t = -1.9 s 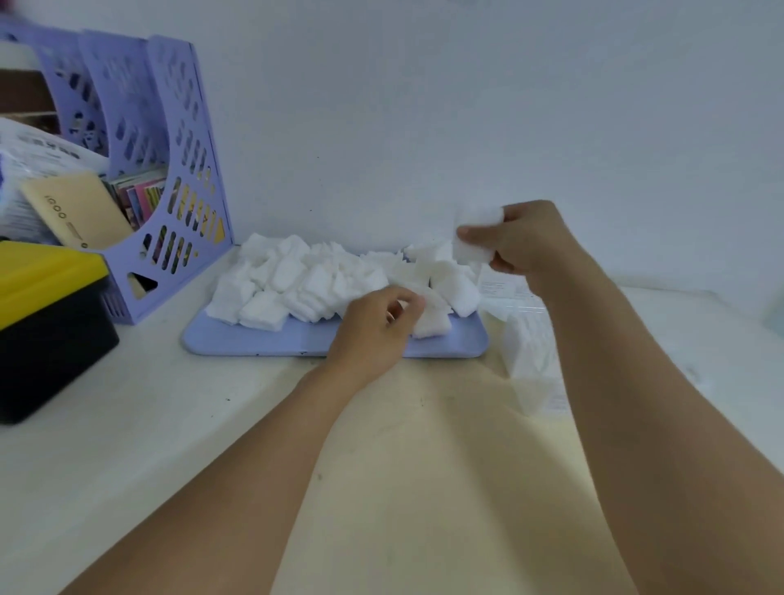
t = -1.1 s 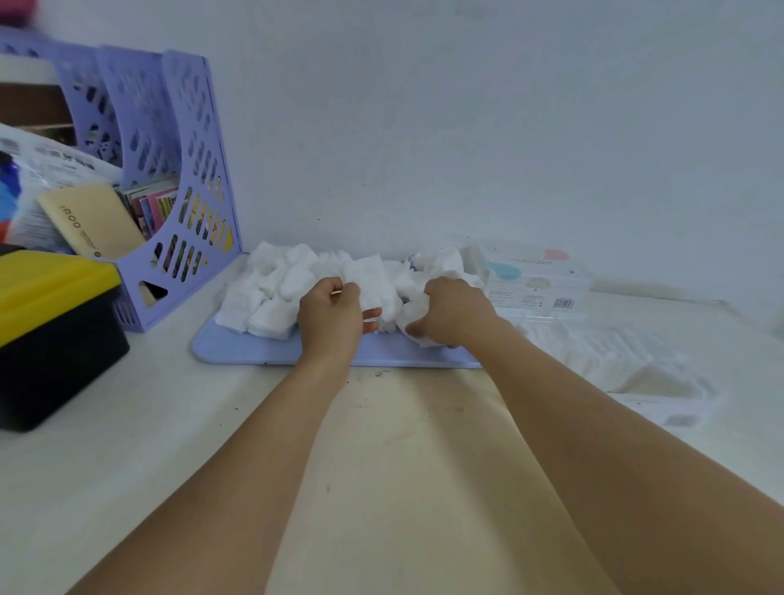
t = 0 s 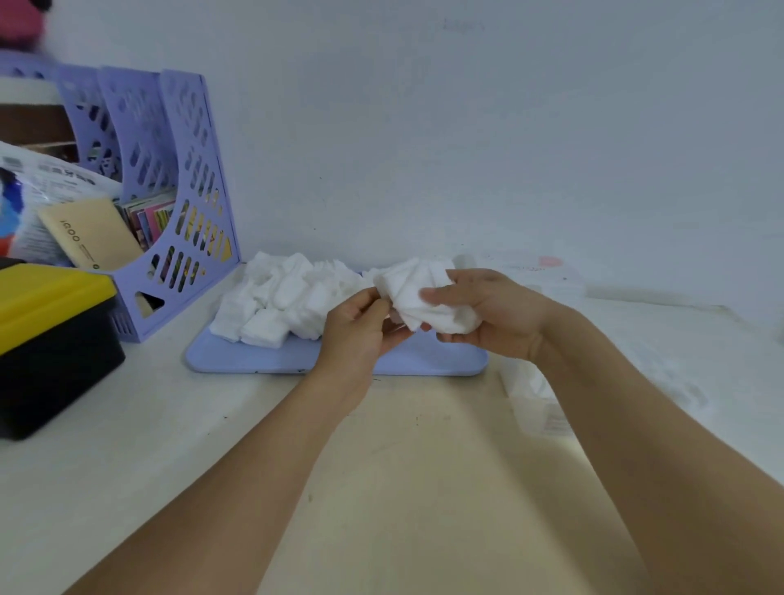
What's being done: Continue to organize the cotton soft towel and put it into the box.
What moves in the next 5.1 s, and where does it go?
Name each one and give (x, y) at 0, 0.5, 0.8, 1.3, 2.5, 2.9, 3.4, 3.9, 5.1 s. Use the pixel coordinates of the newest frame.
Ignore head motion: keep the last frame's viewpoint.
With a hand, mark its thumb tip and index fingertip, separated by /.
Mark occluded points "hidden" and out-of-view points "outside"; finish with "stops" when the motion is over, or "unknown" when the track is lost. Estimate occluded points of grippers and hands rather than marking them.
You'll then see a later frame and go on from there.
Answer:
stack of white cotton pads: (419, 294) (417, 285) (420, 287) (410, 287) (389, 284) (389, 285) (384, 284) (387, 290) (379, 292)
left hand: (390, 308)/(403, 305) (385, 298)/(397, 298) (377, 266)/(399, 279) (368, 284)/(377, 295) (374, 285)/(375, 279) (379, 287)/(378, 276) (367, 288)/(368, 274) (394, 288)/(393, 274) (371, 280)/(377, 276)
right hand: (422, 299)/(409, 297) (433, 285)/(422, 283) (420, 291)/(414, 275) (428, 285)/(425, 275) (413, 280)/(406, 276) (415, 281)/(419, 284) (421, 274)/(431, 284) (404, 290)/(416, 306) (404, 295)/(397, 296)

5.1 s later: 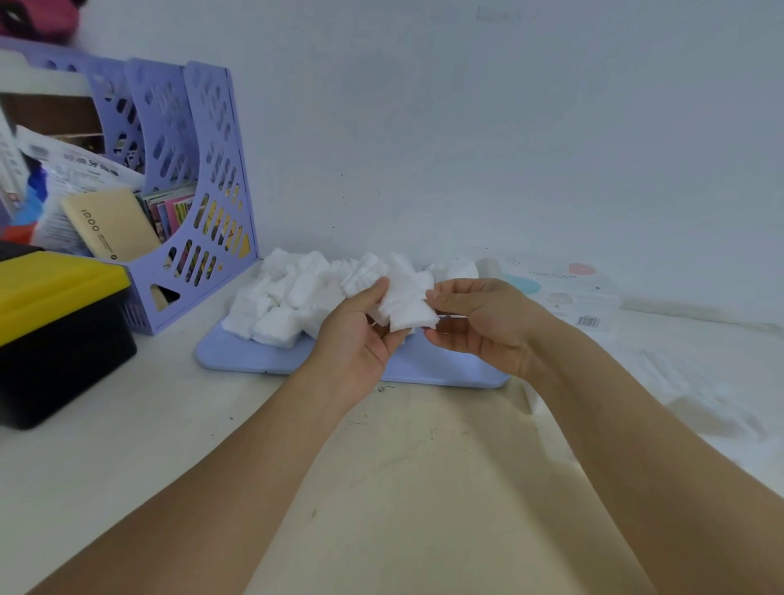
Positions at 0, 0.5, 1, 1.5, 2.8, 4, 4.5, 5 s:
stack of white cotton pads: (397, 294) (378, 283) (409, 293) (416, 290) (415, 305) (679, 417) hidden hidden
left hand: (389, 282)/(395, 277) (383, 281)/(376, 270) (392, 279)/(409, 278) (393, 290)/(409, 280) (423, 325)/(425, 302) (628, 404)/(644, 415) (625, 404)/(610, 428) (484, 311)/(493, 332)
right hand: (423, 298)/(416, 299) (460, 257)/(456, 257) (427, 301)/(437, 305) (428, 290)/(440, 299) (377, 309)/(398, 256) (655, 403)/(707, 391) (645, 415)/(679, 405) (538, 309)/(537, 327)

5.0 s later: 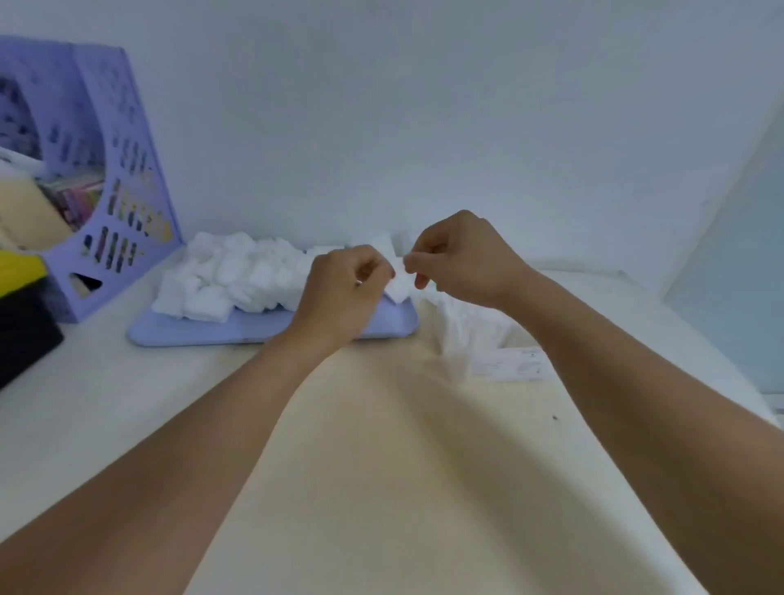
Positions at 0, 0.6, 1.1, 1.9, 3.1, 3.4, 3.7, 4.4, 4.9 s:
thick stack of white cotton pads: hidden (296, 288) (295, 284) (289, 273) (264, 270) stops
left hand: (379, 270)/(387, 286) (278, 311)/(280, 274) (282, 313)/(274, 265) (277, 307)/(270, 258) (257, 251)/(281, 254) (251, 244)/(290, 254) (245, 245)/(283, 252) (257, 249)/(284, 253) (262, 253)/(285, 252)
right hand: (416, 264)/(418, 279) (281, 314)/(307, 262) (275, 308)/(312, 262) (302, 282)/(322, 267) (291, 247)/(269, 243) (293, 240)/(276, 223) (289, 256)/(270, 250) (293, 261)/(289, 257) (286, 257)/(271, 246)

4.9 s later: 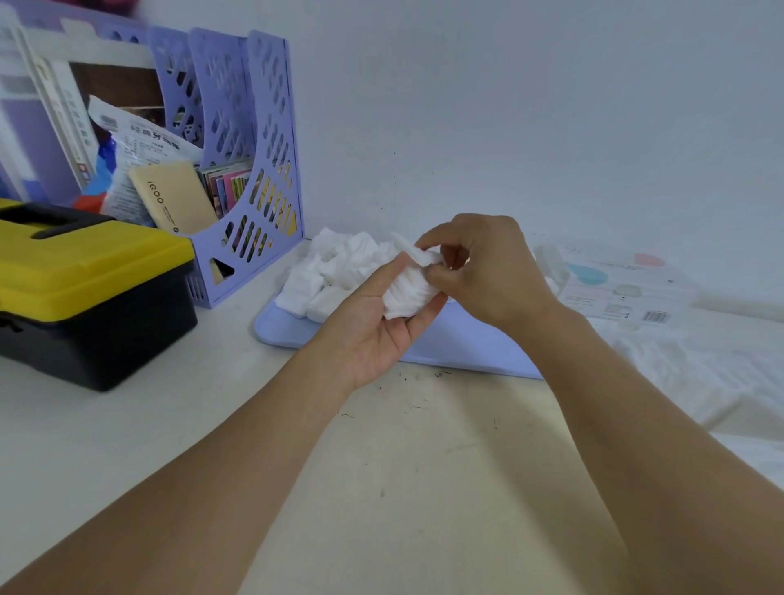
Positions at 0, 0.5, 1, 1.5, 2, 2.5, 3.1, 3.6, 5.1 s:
thick stack of white cotton pads: (410, 282) (418, 299) (418, 279) (421, 274) (426, 275) (424, 274) (425, 279) (417, 289) (419, 286)
left hand: (411, 259)/(433, 260) (418, 264)/(443, 271) (398, 241)/(443, 263) (387, 237)/(440, 262) (396, 254)/(442, 274) (396, 262)/(430, 274) (392, 255)/(438, 275) (384, 259)/(432, 273) (387, 261)/(434, 276)
right hand: (435, 267)/(418, 252) (418, 328)/(432, 283) (409, 301)/(405, 234) (415, 308)/(408, 222) (420, 303)/(415, 227) (424, 303)/(418, 226) (419, 312)/(411, 238) (405, 335)/(388, 255) (408, 326)/(390, 246)

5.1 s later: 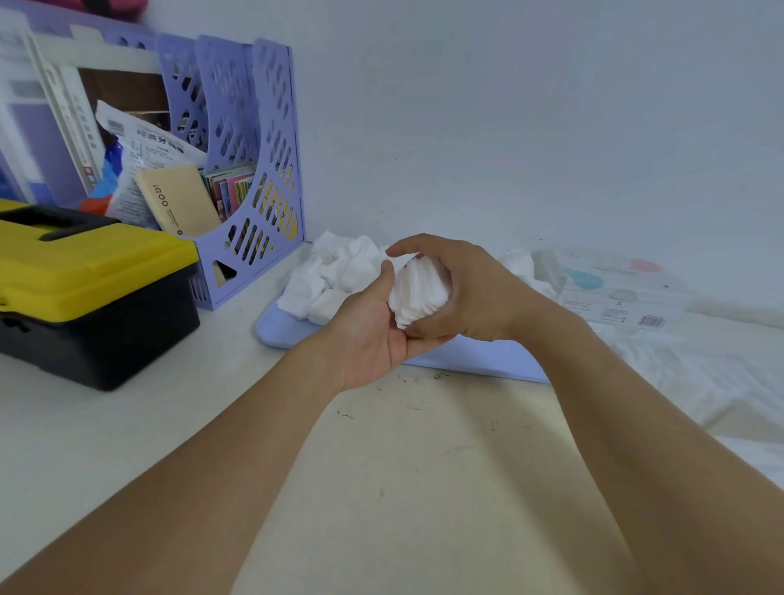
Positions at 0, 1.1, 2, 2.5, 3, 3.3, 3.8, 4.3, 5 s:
thick stack of white cotton pads: (419, 290) (422, 283) (420, 300) (425, 310) (777, 368) (734, 412) (714, 419) hidden hidden
left hand: (388, 264)/(434, 280) (396, 251)/(444, 259) (437, 302)/(452, 287) (447, 326)/(477, 303) (752, 454)/(698, 375) (706, 464)/(661, 433) (700, 450)/(677, 428) (680, 415)/(654, 397) (336, 306)/(297, 275)
right hand: (408, 328)/(391, 250) (404, 333)/(391, 233) (465, 305)/(390, 255) (447, 334)/(419, 300) (735, 337)/(760, 351) (714, 385)/(746, 391) (693, 389)/(726, 378) (673, 349)/(672, 373) (353, 311)/(379, 271)

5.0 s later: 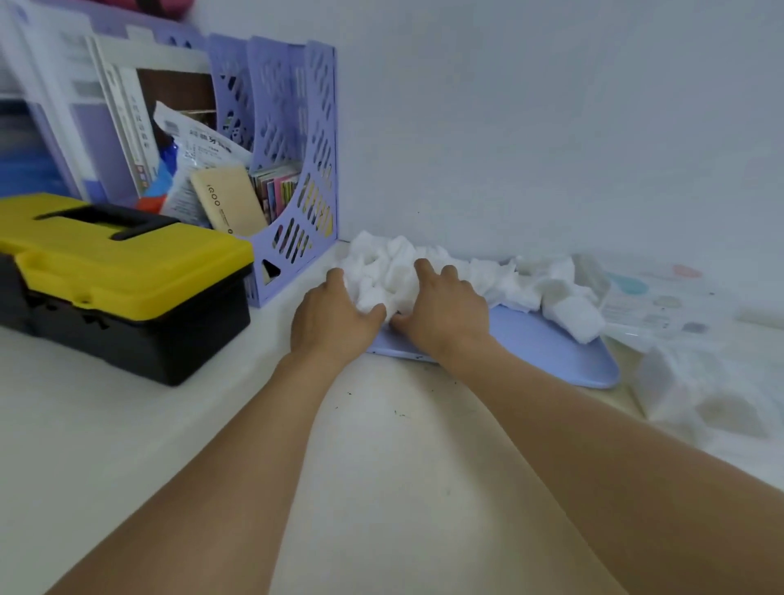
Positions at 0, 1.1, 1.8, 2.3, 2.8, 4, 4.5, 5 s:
small bunch of white cotton pads: (385, 294) (594, 316) (619, 354) (605, 351) (618, 356) (633, 350) (633, 371) (629, 350)
left hand: (381, 307)/(340, 276) (617, 276)/(631, 291) (629, 315)/(656, 334) (603, 288)/(631, 324) (593, 297)/(622, 330) (627, 313)/(655, 343) (654, 327)/(675, 347) (660, 324)/(658, 331)
right hand: (396, 313)/(422, 274) (570, 344)/(597, 269) (591, 405)/(604, 283) (634, 355)/(614, 305) (663, 352)/(637, 329) (702, 305)/(677, 298) (640, 334)/(633, 313) (663, 335)/(661, 312)

